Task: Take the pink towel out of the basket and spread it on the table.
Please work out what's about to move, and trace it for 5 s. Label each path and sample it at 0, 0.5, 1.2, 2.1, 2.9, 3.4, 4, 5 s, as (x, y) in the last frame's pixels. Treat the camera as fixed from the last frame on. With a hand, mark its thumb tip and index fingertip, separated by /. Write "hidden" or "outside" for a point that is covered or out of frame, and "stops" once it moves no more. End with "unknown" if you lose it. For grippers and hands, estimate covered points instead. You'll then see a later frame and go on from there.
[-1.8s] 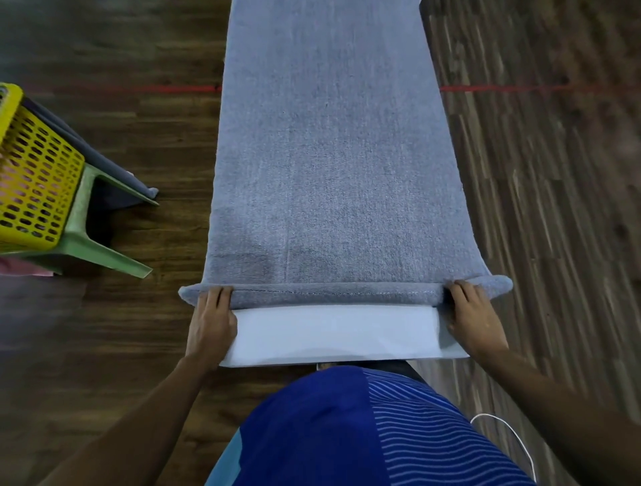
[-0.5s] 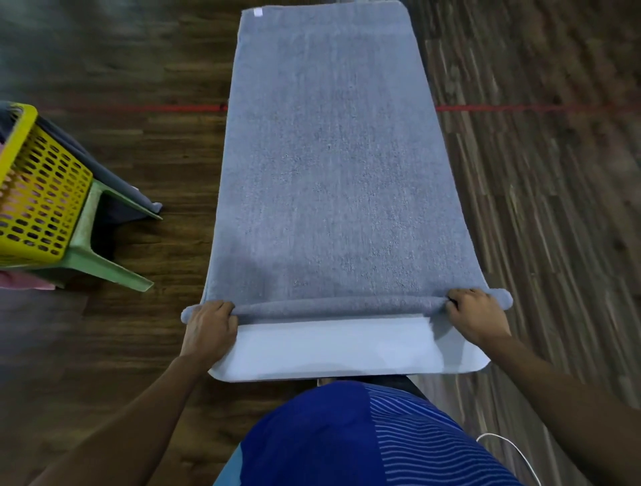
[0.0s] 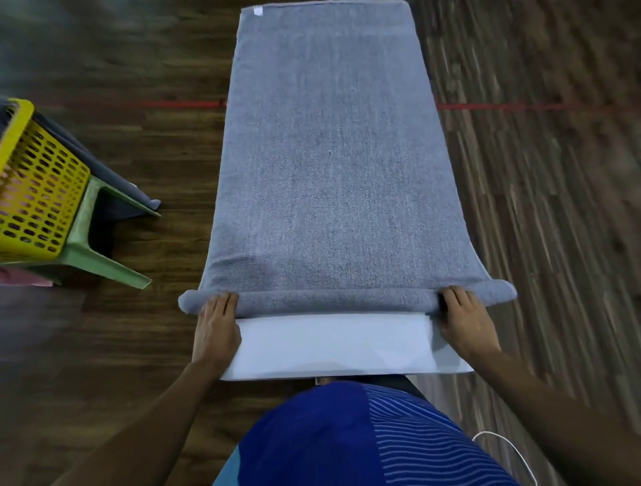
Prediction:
gray towel: (335, 165) (339, 172) (337, 175) (338, 177) (339, 180) (339, 177) (340, 191) (342, 195)
left hand: (228, 326)/(231, 300) (226, 308)/(224, 302) (229, 300)/(230, 309) (229, 290)/(232, 296) (231, 288)/(233, 295) (234, 302)/(237, 276) (238, 297)/(242, 286) (239, 300)/(243, 280)
right hand: (448, 323)/(445, 304) (453, 304)/(454, 296) (445, 297)/(444, 295) (445, 285)/(442, 284) (442, 278)/(444, 277) (440, 293)/(436, 276) (436, 294)/(433, 280) (429, 290)/(426, 274)

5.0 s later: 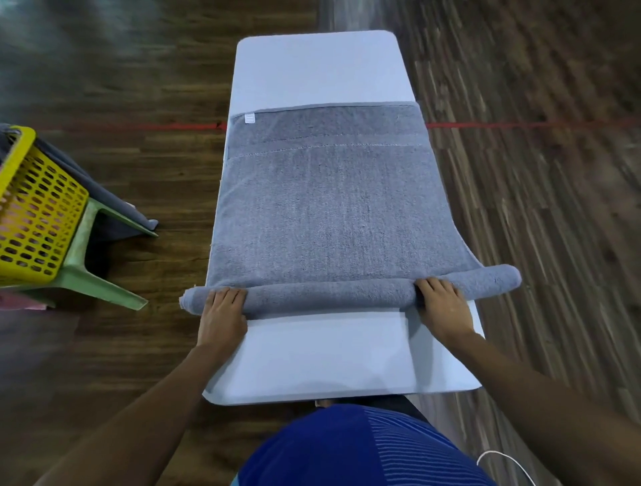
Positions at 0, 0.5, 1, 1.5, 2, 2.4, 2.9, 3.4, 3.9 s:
gray towel: (337, 215) (338, 227) (339, 235) (339, 234) (342, 253) (341, 252) (343, 269) (334, 283) (337, 292)
left hand: (237, 321)/(241, 300) (242, 305)/(244, 297) (250, 309)/(249, 308) (241, 318)/(245, 292) (242, 292)/(239, 290) (256, 323)/(256, 305) (282, 313)/(277, 294) (267, 337)/(265, 321) (267, 323)/(262, 304)
right hand: (425, 307)/(421, 291) (426, 301)/(427, 294) (418, 298)/(424, 291) (420, 309)/(413, 286) (420, 288)/(423, 282) (417, 304)/(411, 285) (416, 305)/(417, 287) (395, 320)/(390, 299) (392, 306)/(397, 297)

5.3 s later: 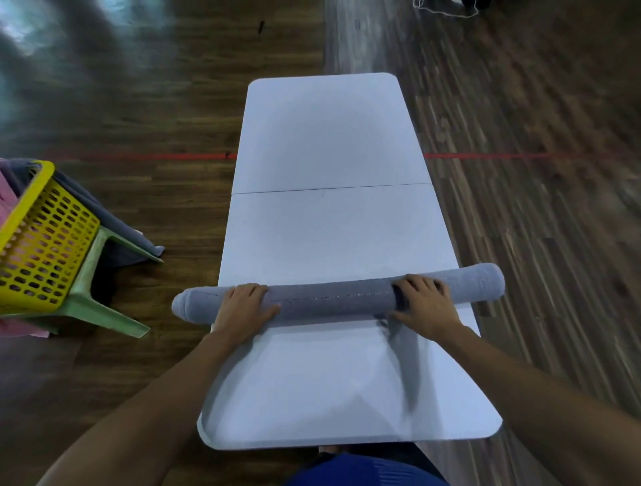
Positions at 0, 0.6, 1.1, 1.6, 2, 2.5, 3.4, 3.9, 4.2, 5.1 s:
gray towel: (339, 300) (341, 303) (338, 233) (335, 261) (332, 273) (293, 282) outside outside outside (10, 269)
left hand: (275, 305)/(266, 290) (247, 323)/(237, 296) (324, 286)/(299, 289) (328, 318)/(329, 307) (283, 338)/(266, 321) (223, 347)/(213, 333) outside outside outside outside
right hand: (389, 309)/(396, 283) (420, 312)/(420, 282) (364, 281)/(386, 283) (314, 272)/(369, 252) (321, 284)/(360, 250) (285, 284)/(302, 253) outside outside outside (5, 270)/(2, 265)

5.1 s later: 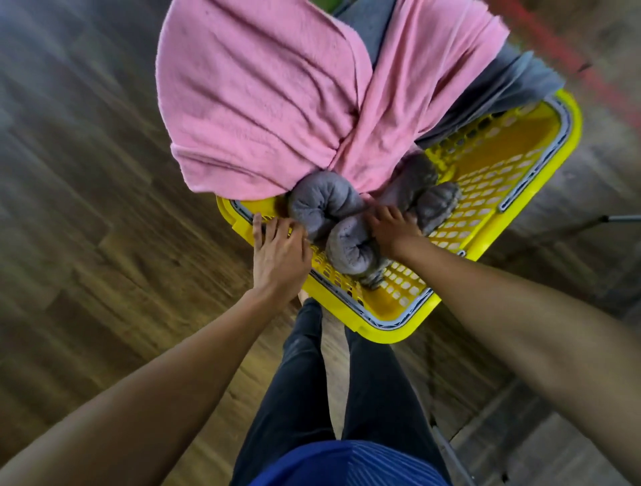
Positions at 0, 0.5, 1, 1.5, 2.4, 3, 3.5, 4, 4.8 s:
gray towel: (376, 230) (389, 227) stops
pink towel: (421, 80) (421, 80) (421, 80) (421, 80) (411, 74) (423, 74) (498, 5) outside outside
left hand: (303, 241)/(301, 235) (391, 233)/(398, 226) (606, 198)/(607, 191) (563, 85)/(562, 88) (461, 3)/(452, 7) outside/(461, 6) outside outside outside
right hand: (377, 239)/(366, 213) (464, 248)/(460, 237) outside (639, 76)/(624, 75) outside outside outside outside outside

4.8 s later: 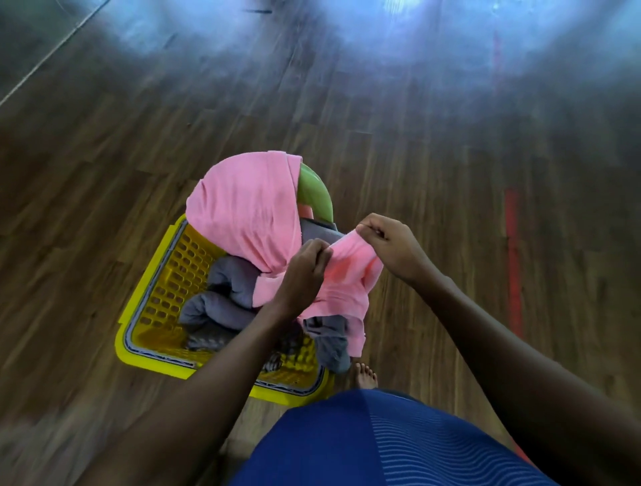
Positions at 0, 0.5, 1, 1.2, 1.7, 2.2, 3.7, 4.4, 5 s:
pink towel: (340, 283) (337, 282) (343, 278) (345, 280) (329, 280) (335, 264) (352, 257) (350, 256) (362, 245)
left hand: (328, 250)/(330, 258) (338, 227)/(340, 237) (317, 254)/(315, 266) (310, 253)/(309, 265) (334, 220)/(331, 234) (295, 233)/(291, 242) (401, 137)/(386, 160) (390, 131)/(395, 149) (382, 133)/(385, 154)
right hand: (361, 227)/(360, 238) (350, 241)/(346, 236) (372, 223)/(371, 228) (385, 227)/(387, 234) (336, 235)/(340, 244) (372, 202)/(382, 217) (440, 99)/(436, 94) (398, 135)/(402, 159) (402, 127)/(390, 130)

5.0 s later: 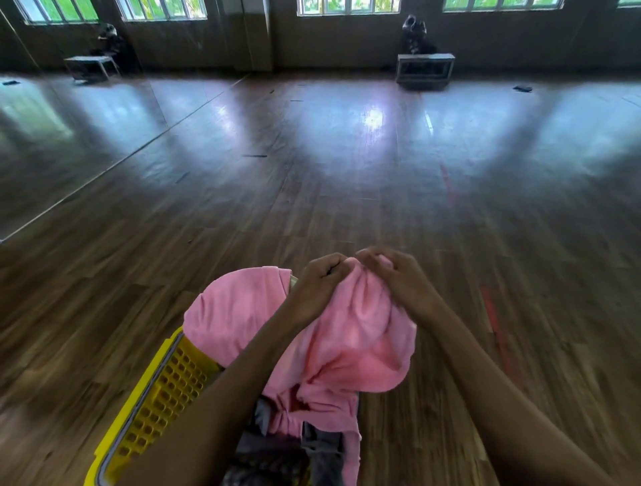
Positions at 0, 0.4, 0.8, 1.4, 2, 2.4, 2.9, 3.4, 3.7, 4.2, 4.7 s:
pink towel: (346, 351) (338, 342) (344, 330) (359, 331) (350, 339) (374, 331) (476, 353) outside hidden hidden hidden
left hand: (350, 262)/(353, 277) (342, 270)/(337, 289) (326, 265)/(333, 280) (332, 263)/(323, 267) (361, 252)/(365, 251) (340, 254)/(338, 267) (485, 254)/(475, 268) outside unknown
right hand: (364, 257)/(356, 259) (385, 246)/(388, 260) (412, 233)/(406, 236) (415, 235)/(412, 241) (370, 254)/(367, 261) (421, 235)/(419, 246) (608, 255)/(592, 269) unknown

